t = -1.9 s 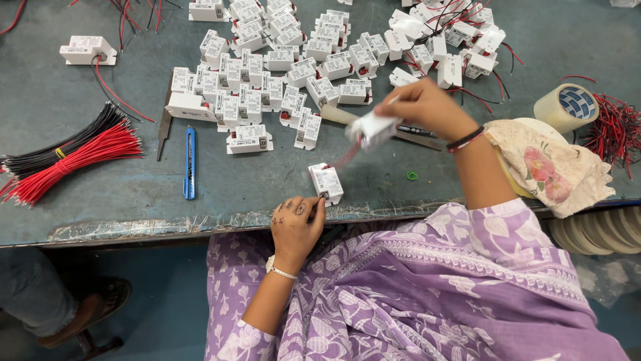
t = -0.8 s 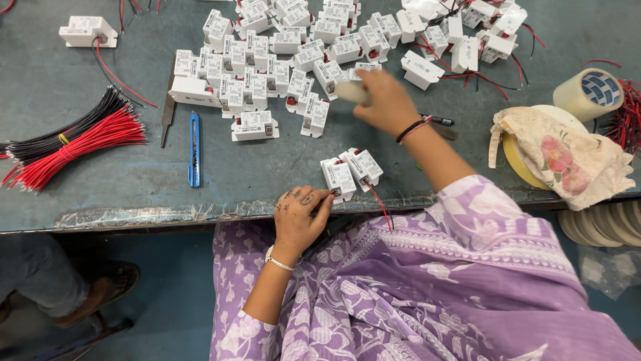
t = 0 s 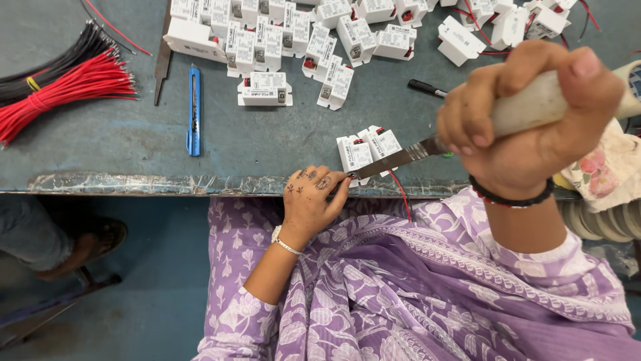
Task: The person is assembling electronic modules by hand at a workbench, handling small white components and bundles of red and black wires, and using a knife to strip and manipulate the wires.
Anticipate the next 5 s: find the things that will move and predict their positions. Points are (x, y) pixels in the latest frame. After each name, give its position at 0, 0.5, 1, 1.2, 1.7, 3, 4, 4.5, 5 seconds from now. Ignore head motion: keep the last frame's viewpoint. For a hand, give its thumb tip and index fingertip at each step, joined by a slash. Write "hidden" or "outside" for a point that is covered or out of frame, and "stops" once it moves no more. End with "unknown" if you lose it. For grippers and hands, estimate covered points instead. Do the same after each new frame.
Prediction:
flat metal file with pale handle: (461, 135) (457, 135) (469, 136) (472, 136) (466, 142) (445, 160) (502, 137) (489, 136) (497, 130)
white driver module: (355, 155) (354, 154) (357, 154) (357, 155) (356, 156) (354, 158) (340, 130) stops
small bunch of red and black wires: (403, 196) (403, 196) (403, 196) (403, 196) (403, 196) (403, 196) (394, 181) (379, 173) (377, 174)
left hand: (347, 180)/(344, 179) (347, 180)/(344, 178) (349, 180)/(345, 179) (348, 181)/(344, 179) (349, 182)/(345, 180) (346, 182)/(343, 181) (375, 168)/(368, 166) (380, 177)/(378, 172) (376, 177)/(377, 172)
right hand: (595, 56)/(506, 104) (591, 63)/(535, 92) (594, 62)/(561, 99) (590, 59)/(554, 125) (583, 68)/(547, 137) (570, 131)/(516, 127) (605, 85)/(580, 136) (635, 93)/(580, 99) (596, 73)/(578, 123)

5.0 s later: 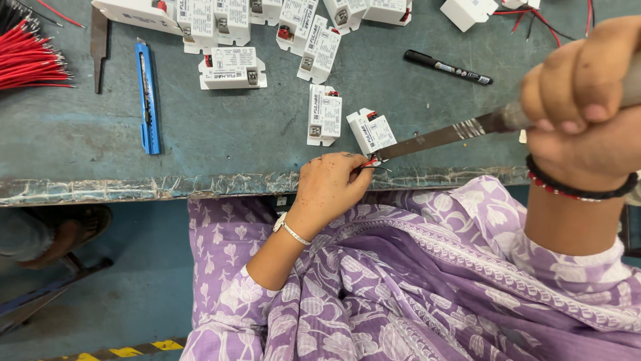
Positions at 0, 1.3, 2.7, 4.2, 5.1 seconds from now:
flat metal file with pale handle: (509, 117) hidden (413, 146) (480, 95) (447, 124)
white driver module: (324, 115) (312, 99) (274, 65) stops
white driver module: (372, 133) (357, 85) (352, 56) stops
white driver module: (468, 11) (468, 11) (319, 106) (364, 50) (364, 50)
small bunch of red and black wires: (369, 164) hidden (302, 141) (338, 156) (324, 173)
left hand: (366, 170)/(368, 163) (374, 117)/(385, 97) (316, 131)/(319, 124) (343, 160)/(342, 151) (330, 167)/(323, 172)
right hand: outside/(612, 111) outside (339, 120)/(338, 125) outside/(579, 36) outside/(532, 51)

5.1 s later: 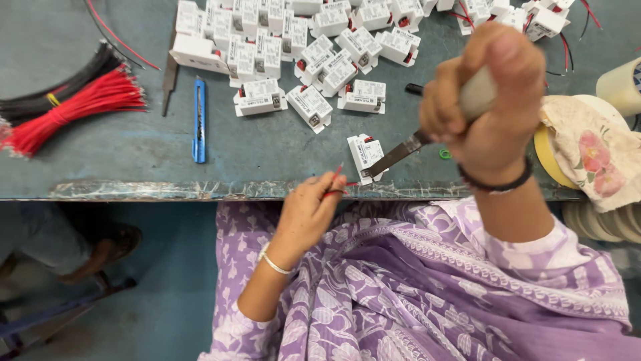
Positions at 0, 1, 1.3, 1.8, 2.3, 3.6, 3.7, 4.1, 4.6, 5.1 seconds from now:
flat metal file with pale handle: (426, 134) (511, 72) (516, 64) (481, 159) (479, 144) (436, 125) (441, 136) (444, 99) (436, 122) (436, 122)
white driver module: (362, 96) (331, 93) (327, 96) stops
white driver module: hidden hidden hidden (387, 125) (383, 148) stops
small bunch of red and black wires: (339, 186) (360, 120) (361, 121) (359, 145) (360, 160) (349, 175) (341, 186) (332, 193) (307, 175) (315, 160)
left hand: (343, 183)/(338, 188) (356, 119)/(356, 112) (358, 116)/(356, 115) (365, 137)/(369, 126) (360, 167)/(364, 152) (348, 182)/(350, 176) (341, 190)/(348, 191) (338, 187)/(341, 201) (312, 157)/(323, 156) (334, 145)/(335, 130)
right hand: (528, 42)/(480, 83) (454, 20)/(471, 3) (459, 17)/(467, 5) (385, 139)/(403, 127) (604, 80)/(543, 110) (506, 22)/(483, 74) (516, 44)/(492, 88) (374, 82)/(395, 63) (326, 189)/(321, 185) (330, 175)/(328, 185)

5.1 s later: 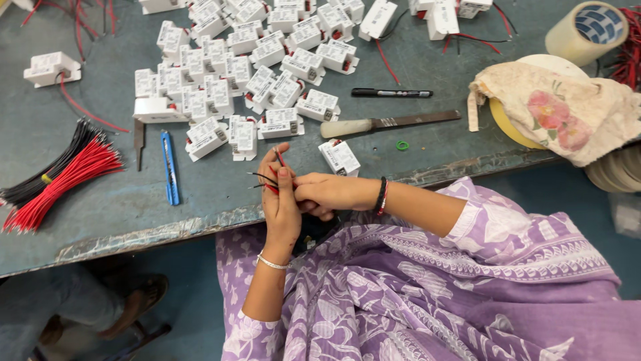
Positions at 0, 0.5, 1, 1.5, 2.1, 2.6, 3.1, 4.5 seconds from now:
white driver module: (340, 157) (329, 150) (267, 157) (259, 155) stops
white driver module: (378, 19) (378, 19) (378, 19) (370, 18) (285, 185) (279, 207) (274, 195) (320, 68)
small bunch of red and black wires: (275, 183) (544, 2) hidden hidden hidden hidden hidden hidden
red and black wire pair: (387, 60) (387, 60) (387, 60) (355, 106) (310, 172) (304, 190) (310, 231) (304, 173)
left hand: (284, 167)/(286, 153) (340, 169)/(339, 144) (285, 172)/(281, 152) (280, 167)/(271, 155) (299, 201)/(270, 167) (301, 208)/(280, 176) (292, 200)/(266, 170) (304, 176)/(309, 179)
right hand: (295, 194)/(297, 203) (534, 25)/(536, 33) outside (374, 38)/(377, 39) (323, 174)/(326, 169) (308, 196)/(320, 192) (306, 199)/(286, 175) (335, 81)/(339, 54)

